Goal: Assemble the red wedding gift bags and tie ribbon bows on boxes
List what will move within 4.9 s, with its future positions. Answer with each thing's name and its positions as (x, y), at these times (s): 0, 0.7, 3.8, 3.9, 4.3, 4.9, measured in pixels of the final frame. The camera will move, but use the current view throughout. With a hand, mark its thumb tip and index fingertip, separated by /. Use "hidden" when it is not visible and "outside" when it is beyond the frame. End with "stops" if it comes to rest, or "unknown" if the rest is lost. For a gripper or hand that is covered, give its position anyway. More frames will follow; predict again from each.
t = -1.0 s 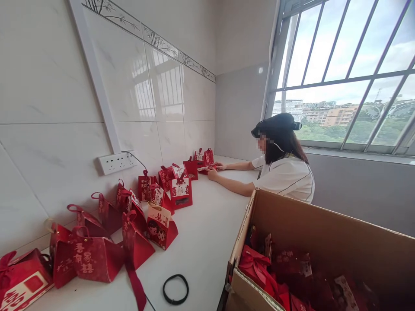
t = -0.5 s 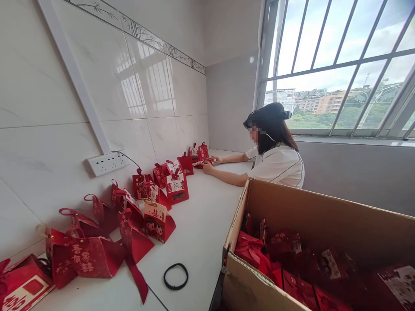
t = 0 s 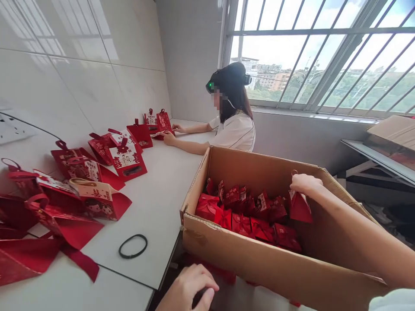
red gift bag with white label: (300, 206) (230, 207) (277, 208) (282, 208) stops
left hand: (210, 288)/(218, 296) (192, 296)/(194, 283) (192, 286)/(193, 273) (191, 287)/(193, 272) (205, 292)/(215, 280) unknown
right hand: (292, 184)/(295, 186) (232, 201)/(235, 206) (256, 191)/(257, 187) unknown

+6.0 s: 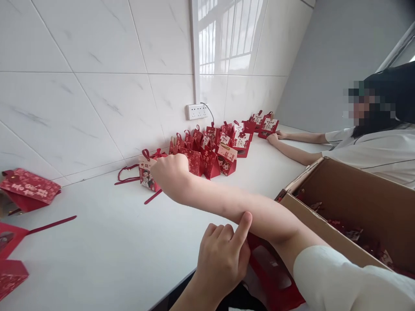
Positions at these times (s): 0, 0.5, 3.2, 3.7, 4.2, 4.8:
red floral gift bag with gold characters: (30, 190) hidden (20, 192) (31, 153) (44, 104) (211, 196)
left hand: (240, 236)/(250, 211) (248, 205)/(254, 187) (25, 195)/(1, 202) unknown
right hand: (173, 180)/(164, 177) (232, 163)/(236, 163) (211, 172)/(213, 168) unknown

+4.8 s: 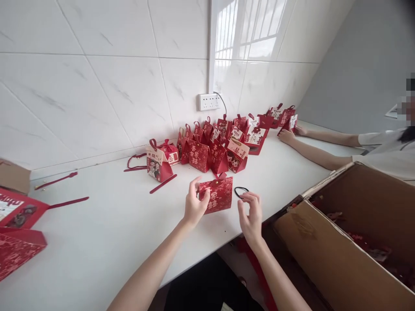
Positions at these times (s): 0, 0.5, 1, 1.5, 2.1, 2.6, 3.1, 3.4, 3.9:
red floral gift bag with gold characters: (216, 195) (227, 203) (225, 205) (224, 206) (223, 207) stops
left hand: (208, 190)/(205, 181) (213, 192)/(217, 181) (225, 192)/(229, 189) (230, 193)/(232, 191) (232, 190)/(231, 192) (228, 188)/(226, 196) (232, 188)/(230, 194) stops
right hand: (239, 201)/(239, 197) (241, 200)/(234, 197) (241, 197)/(234, 200) (240, 195)/(232, 201) (235, 199)/(239, 199) (222, 195)/(230, 194) (226, 194)/(232, 194) stops

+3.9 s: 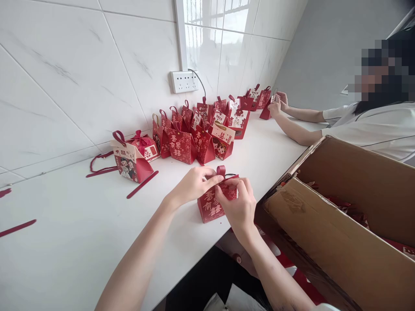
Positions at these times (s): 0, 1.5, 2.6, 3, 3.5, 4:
left hand: (224, 177)/(222, 186) (225, 189)/(223, 186) (217, 190)/(216, 191) (217, 187)/(215, 191) (220, 184)/(217, 188) (228, 181)/(225, 180)
right hand: (220, 184)/(224, 185) (228, 183)/(228, 182) stops

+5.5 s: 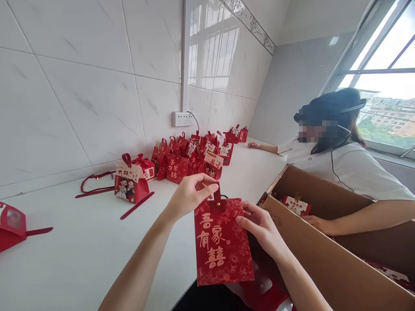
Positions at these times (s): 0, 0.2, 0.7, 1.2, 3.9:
red floral gift bag with gold characters: (222, 241) (224, 246) (227, 253) (233, 251) hidden
left hand: (219, 185)/(217, 185) (218, 184)/(217, 186) (218, 183)/(217, 188) (214, 178)/(213, 186) (263, 209)/(276, 200)
right hand: (237, 215)/(228, 208) (237, 216)/(226, 209) (238, 220)/(226, 210) (245, 219)/(232, 208) unknown

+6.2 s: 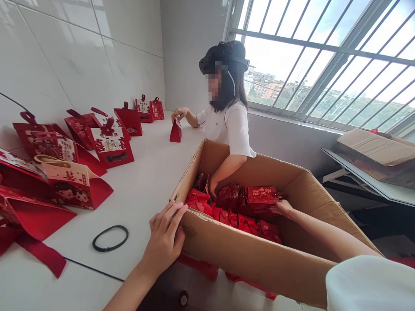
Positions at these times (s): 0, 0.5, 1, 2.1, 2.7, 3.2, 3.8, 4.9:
left hand: (176, 225)/(186, 207) (175, 227)/(186, 206) outside/(123, 293) unknown

